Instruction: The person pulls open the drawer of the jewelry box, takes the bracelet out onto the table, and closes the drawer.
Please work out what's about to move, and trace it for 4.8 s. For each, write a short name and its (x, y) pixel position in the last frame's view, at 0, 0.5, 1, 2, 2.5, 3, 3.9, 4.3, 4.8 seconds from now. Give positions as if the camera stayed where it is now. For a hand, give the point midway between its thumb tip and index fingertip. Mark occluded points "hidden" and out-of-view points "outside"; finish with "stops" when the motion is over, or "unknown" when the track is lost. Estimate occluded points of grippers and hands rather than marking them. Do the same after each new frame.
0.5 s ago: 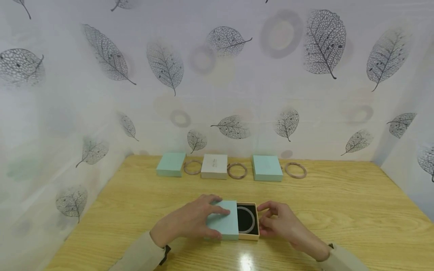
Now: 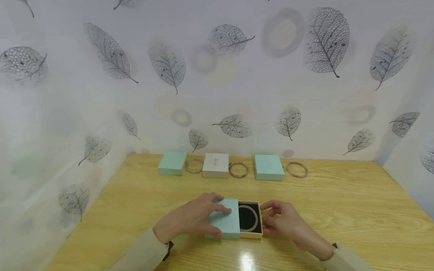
black-lined jewelry box drawer: (248, 219) (248, 219) (248, 219) (249, 219) (251, 219) (252, 219) (258, 220) stops
pale bangle bracelet: (246, 218) (246, 219) (246, 218) (247, 218) (250, 218) (251, 218) (256, 219) stops
right hand: (262, 216) (262, 216) (262, 216) (264, 215) (267, 215) (268, 216) (275, 215) (275, 215) (265, 214)

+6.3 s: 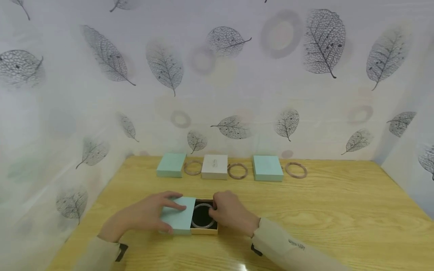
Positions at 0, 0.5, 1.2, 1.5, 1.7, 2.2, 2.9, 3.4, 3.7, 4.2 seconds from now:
light blue jewelry box: (178, 215) (170, 214) stops
pale bangle bracelet: (202, 215) (202, 215) (207, 209) (215, 209) (221, 210) (231, 211) (240, 212) stops
right hand: (215, 212) (217, 212) (214, 202) (222, 202) (229, 203) (239, 206) (248, 205) (248, 206) (248, 207) (245, 208)

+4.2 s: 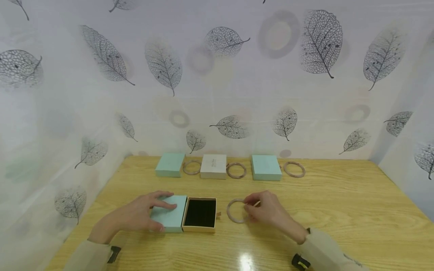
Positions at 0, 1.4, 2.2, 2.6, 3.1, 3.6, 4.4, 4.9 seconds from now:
right hand: (243, 208) (214, 209) (213, 207) (210, 208) (208, 208) (205, 208) (202, 208) (199, 208)

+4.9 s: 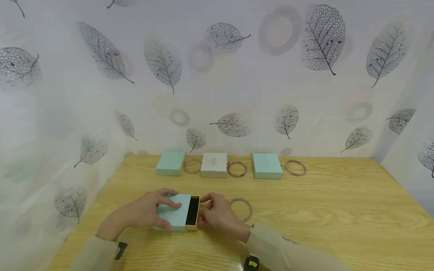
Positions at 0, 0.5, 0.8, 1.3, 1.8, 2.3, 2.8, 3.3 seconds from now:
light blue jewelry box: (173, 212) (173, 212) (172, 212) (172, 212) (173, 212) (173, 212) (189, 210) (202, 206)
left hand: (177, 218) (177, 218) (177, 217) (177, 217) (177, 217) (177, 217) (192, 215) (205, 210)
right hand: (200, 207) (197, 207) (195, 208) (193, 207) (191, 207) (191, 207) (218, 207) (246, 208)

